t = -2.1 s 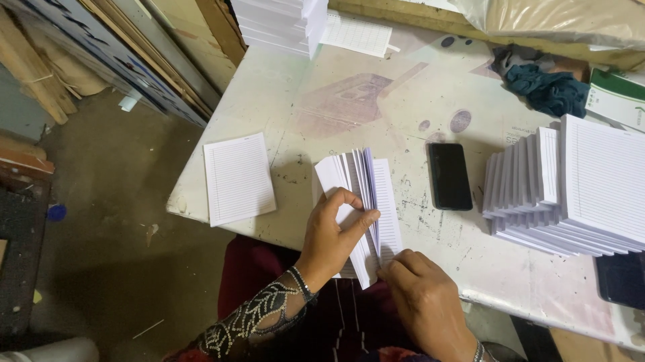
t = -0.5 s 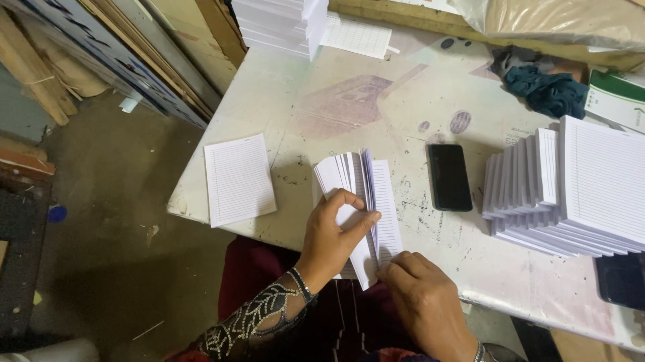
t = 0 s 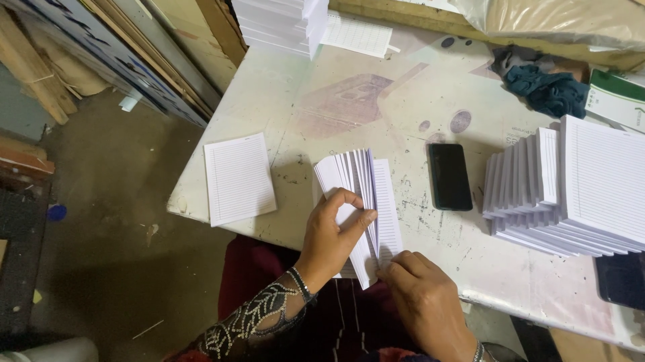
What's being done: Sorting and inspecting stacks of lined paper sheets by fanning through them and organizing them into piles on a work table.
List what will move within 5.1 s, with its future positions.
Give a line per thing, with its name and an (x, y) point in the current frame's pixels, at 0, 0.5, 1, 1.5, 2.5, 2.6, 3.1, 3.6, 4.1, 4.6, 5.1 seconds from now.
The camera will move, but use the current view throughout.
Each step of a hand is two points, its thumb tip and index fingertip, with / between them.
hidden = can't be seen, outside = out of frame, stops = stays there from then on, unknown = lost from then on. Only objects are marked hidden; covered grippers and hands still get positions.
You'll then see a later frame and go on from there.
left hand: (372, 213)/(360, 210) (356, 214)/(366, 206) (366, 212)/(369, 212) (383, 218)/(360, 217) (369, 212)/(357, 217) (366, 213)/(357, 216) (351, 214)/(361, 197) (378, 216)/(363, 210) (366, 214)/(357, 214) (354, 215)/(362, 199) (377, 216)/(358, 209)
right hand: (388, 272)/(385, 278) (398, 265)/(410, 262) (392, 269)/(399, 271) (385, 273)/(390, 281) (383, 274)/(384, 271) (383, 274)/(386, 270) (387, 271)/(390, 271) (385, 274)/(387, 278) (382, 274)/(386, 273) (386, 270)/(389, 270) (382, 272)/(382, 272)

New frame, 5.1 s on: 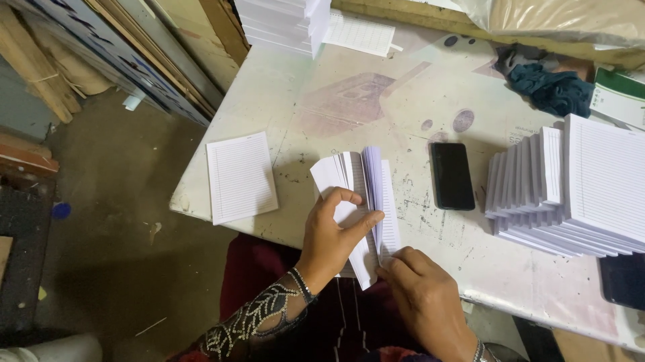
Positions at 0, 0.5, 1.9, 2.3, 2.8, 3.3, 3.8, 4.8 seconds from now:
left hand: (378, 214)/(360, 207) (373, 213)/(358, 207) (377, 215)/(359, 207) (369, 211)/(358, 209) (357, 210)/(366, 194) (376, 214)/(359, 208) (372, 212)/(357, 209) (376, 215)/(355, 200)

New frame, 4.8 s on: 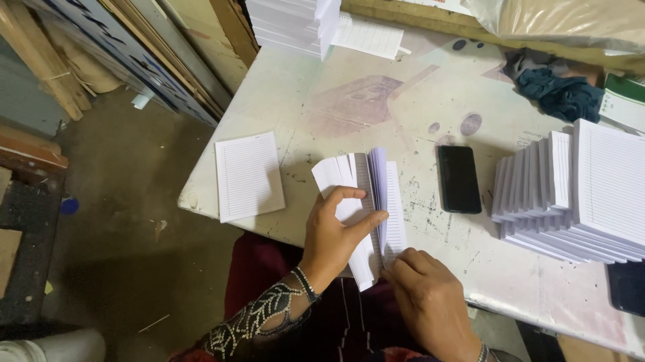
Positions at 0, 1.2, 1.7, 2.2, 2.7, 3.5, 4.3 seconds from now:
left hand: (383, 215)/(363, 200) (363, 211)/(361, 181) (386, 217)/(368, 196) (383, 215)/(366, 197) (370, 212)/(358, 185) (388, 218)/(371, 198) (378, 214)/(368, 196)

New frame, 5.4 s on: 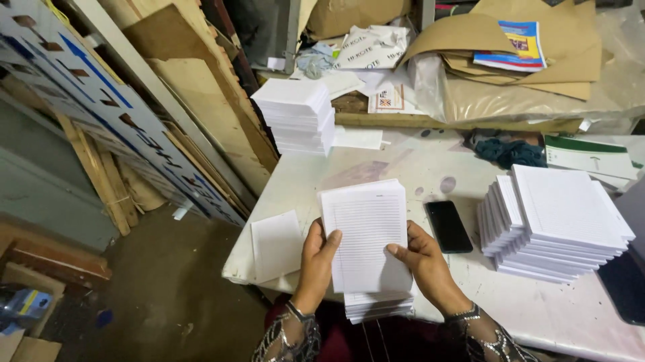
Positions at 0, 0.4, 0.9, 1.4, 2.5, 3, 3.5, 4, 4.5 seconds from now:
bundle of white lined paper sheets: (365, 237) (378, 254) (372, 250) (427, 233) (573, 189) (562, 192) (573, 197) stops
left hand: (338, 231)/(336, 214) (359, 248)/(354, 238) (358, 253)/(345, 234) (403, 263)/(401, 251) (319, 301)/(314, 271) (306, 309)/(305, 282) (340, 321)/(355, 296) (344, 333)/(357, 307) (366, 319)/(377, 304)
right hand: (389, 246)/(384, 228) (390, 247)/(389, 231) (385, 253)/(389, 235) (447, 241)/(449, 225) (571, 207)/(580, 208) (588, 216)/(579, 218) outside outside outside

